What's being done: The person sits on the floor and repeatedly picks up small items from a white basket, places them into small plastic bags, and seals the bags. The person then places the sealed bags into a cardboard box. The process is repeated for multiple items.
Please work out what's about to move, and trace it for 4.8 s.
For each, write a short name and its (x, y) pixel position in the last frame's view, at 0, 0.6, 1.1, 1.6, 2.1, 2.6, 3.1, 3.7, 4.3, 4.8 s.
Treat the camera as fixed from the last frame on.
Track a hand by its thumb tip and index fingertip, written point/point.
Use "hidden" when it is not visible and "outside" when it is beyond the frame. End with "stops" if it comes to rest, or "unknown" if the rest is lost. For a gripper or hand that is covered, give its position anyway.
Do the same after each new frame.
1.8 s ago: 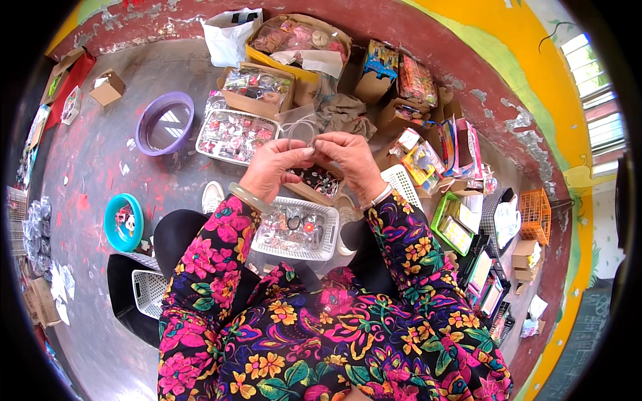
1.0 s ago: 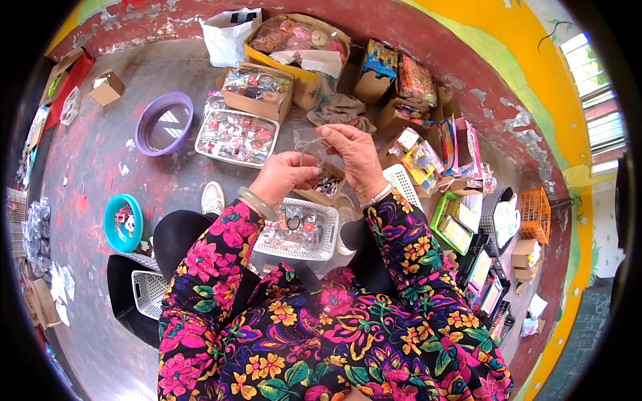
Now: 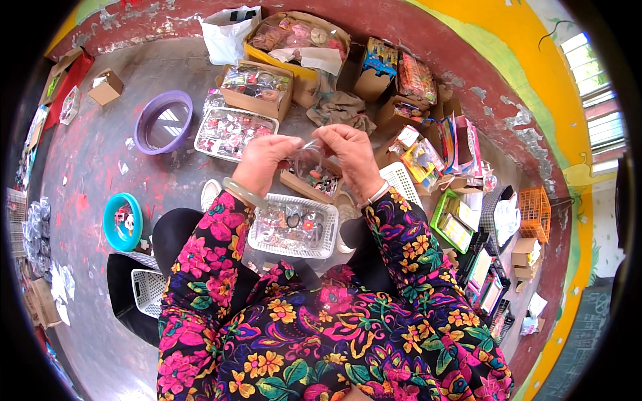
clear bag with gray hair tie: (307, 158) (295, 140) (294, 133) (293, 131) (299, 118) (303, 120) (296, 133) (311, 215) hidden hidden
left hand: (295, 140)/(303, 142) (270, 130)/(280, 129) (265, 125)/(274, 123) (263, 125)/(271, 124) (303, 147)/(309, 149) (300, 142)/(308, 139) (280, 129)/(293, 128) (214, 115)/(231, 111) (221, 129)/(239, 127) (242, 123)/(256, 127)
right hand: (323, 130)/(317, 137) (318, 141)/(315, 143) (309, 144)/(305, 150) (317, 138)/(314, 139) (324, 132)/(319, 133) (329, 130)/(323, 130) (315, 139)/(311, 138) (311, 205)/(312, 203) (287, 205)/(284, 195) (282, 222)/(282, 220)

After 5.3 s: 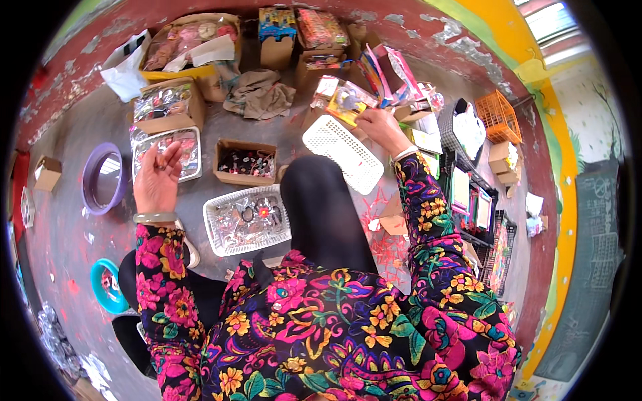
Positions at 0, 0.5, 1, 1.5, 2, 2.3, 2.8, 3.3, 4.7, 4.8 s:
stack of red-edged plastic bags: hidden hidden (334, 159) (343, 174) (245, 100) (167, 153) (209, 180) (209, 182) (178, 159) (184, 150)
left hand: (152, 146)/(157, 162) (156, 151)/(161, 166) (162, 154)/(166, 168) (163, 155)/(169, 170) (178, 146)/(194, 139) (157, 148)/(172, 131) (201, 160)/(210, 148) (199, 164)/(205, 150) (166, 153)/(170, 141) (164, 151)/(171, 139)
right hand: (360, 121)/(360, 121) (346, 169)/(350, 164) (331, 172)/(347, 157) (341, 170)/(348, 167) (265, 97)/(264, 96) (181, 157)/(183, 161) (190, 146)/(195, 151) (192, 151)/(199, 153) (196, 161)/(203, 162) (204, 137)/(206, 138)

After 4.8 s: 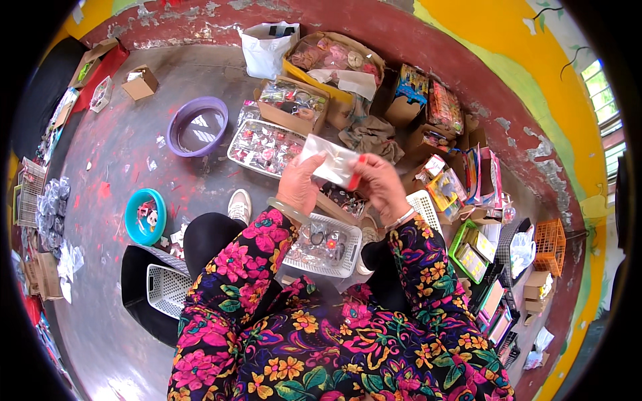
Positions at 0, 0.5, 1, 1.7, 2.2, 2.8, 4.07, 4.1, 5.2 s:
stack of red-edged plastic bags: (332, 161) (351, 192) (334, 180) (343, 189) (342, 189) (344, 191) (340, 185) stops
left hand: (319, 152)/(325, 145) (351, 188)/(356, 189) (334, 170)/(343, 170) (344, 177)/(352, 180) (345, 180)/(352, 183) (348, 185)/(353, 185) (341, 175)/(347, 170) (341, 176)/(347, 170) (346, 179)/(349, 176)
right hand: (353, 161)/(352, 162) (357, 168)/(353, 163) (350, 171)/(352, 154) (353, 166)/(360, 163) (353, 169)/(354, 165) (356, 167)/(363, 160) (355, 162)/(361, 166) (354, 161)/(360, 165) (349, 177)/(350, 170)

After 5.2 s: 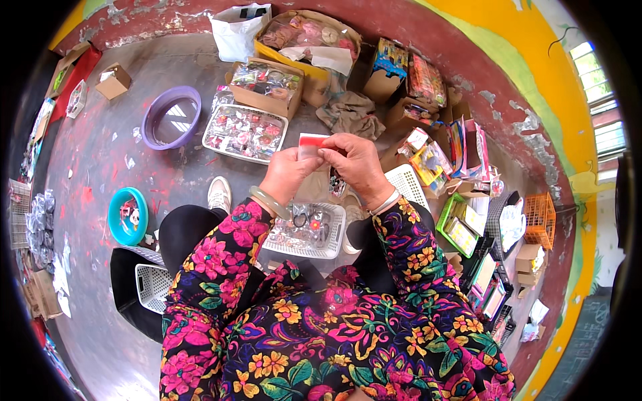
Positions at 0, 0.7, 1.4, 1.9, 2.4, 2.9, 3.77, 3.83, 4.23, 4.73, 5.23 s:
stack of red-edged plastic bags: (313, 168) (319, 174) (319, 177) (324, 174) (419, 170) (404, 217) hidden hidden hidden hidden hidden
single clear bag with red strip: hidden hidden (345, 171) (380, 190) hidden hidden (322, 163) (319, 165) (320, 163) (320, 175) (326, 158)
left hand: (320, 157)/(324, 154) (328, 179)/(331, 163) (320, 194)/(326, 174) (323, 190)/(329, 166) (312, 165)/(313, 162) (312, 169)/(314, 170) (305, 143)/(302, 135) (311, 152)/(309, 146) (314, 155)/(315, 154) (317, 162)/(321, 160) (312, 152)/(313, 143)
right hand: (323, 154)/(324, 147) (332, 144)/(332, 145) (340, 137)/(338, 140) (344, 159)/(339, 157) (433, 180)/(433, 188) (417, 213)/(414, 217) (326, 149)/(321, 153) (325, 151)/(320, 155) (333, 153)/(330, 154) (328, 163)/(324, 159) (332, 139)/(326, 155)

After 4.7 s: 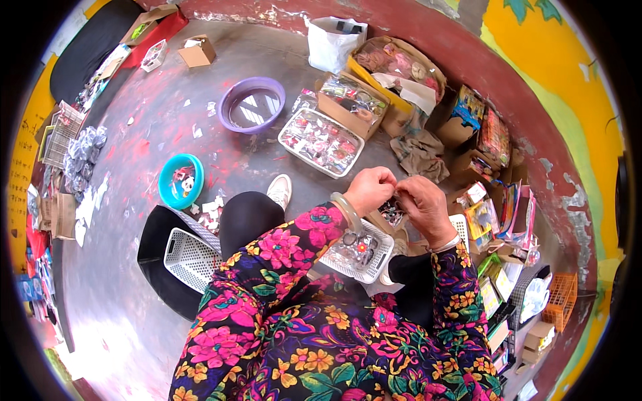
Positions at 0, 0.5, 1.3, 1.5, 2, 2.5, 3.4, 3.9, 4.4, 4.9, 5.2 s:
single clear bag with red strip: (391, 200) (401, 186) (398, 198) (399, 191) (397, 188) (405, 176) (400, 202) (401, 194) (403, 197) (404, 181) (401, 180)
left hand: (390, 188)/(394, 187) (391, 177)/(394, 169) (397, 192)/(395, 188) (393, 185)/(392, 184) (395, 190)/(398, 188) (388, 178)/(393, 173) (395, 195)/(398, 181) (396, 193)/(400, 192) (397, 191)/(404, 190) (397, 180)/(404, 175) (397, 178)/(406, 173)
right hand: (404, 192)/(402, 187) (411, 171)/(401, 184) (410, 186)/(407, 185) (413, 180)/(408, 183) (409, 185)/(406, 184) (424, 168)/(420, 174) (412, 196)/(411, 193) (412, 193)/(409, 189) (405, 197)/(414, 180) (407, 187)/(408, 183) (402, 190)/(399, 182)

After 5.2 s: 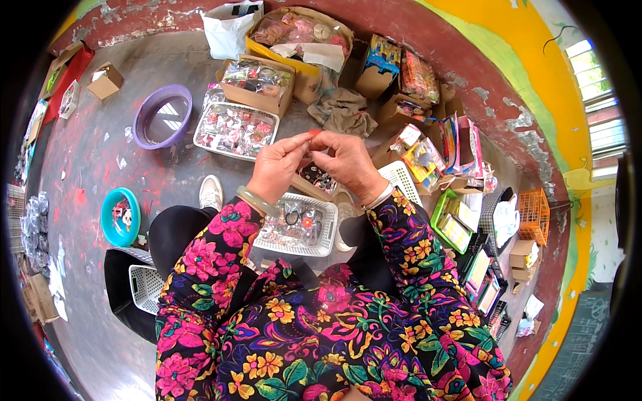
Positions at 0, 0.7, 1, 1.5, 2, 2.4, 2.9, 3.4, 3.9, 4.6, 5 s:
single clear bag with red strip: (310, 145) (314, 166) (316, 165) (314, 160) (313, 150) (307, 146) (302, 149) (293, 145) (281, 135) (280, 146) (283, 143)
left hand: (305, 145)/(315, 136) (308, 159)/(318, 150) (309, 160)/(317, 150) (305, 158)/(316, 150) (301, 150)/(312, 146) (303, 150)/(313, 147) (298, 147)/(306, 145) (287, 141)/(295, 142) (274, 133)/(283, 131) (266, 146)/(278, 142) (270, 141)/(281, 138)
right hand: (313, 155)/(309, 148) (317, 156)/(314, 160) (316, 159)/(315, 163) (315, 156)/(309, 152) (315, 155)/(310, 149) (314, 157)/(306, 146) (313, 157)/(295, 143) (311, 144)/(300, 131) (328, 151)/(325, 152) (317, 175)/(319, 174) (314, 161)/(316, 160)

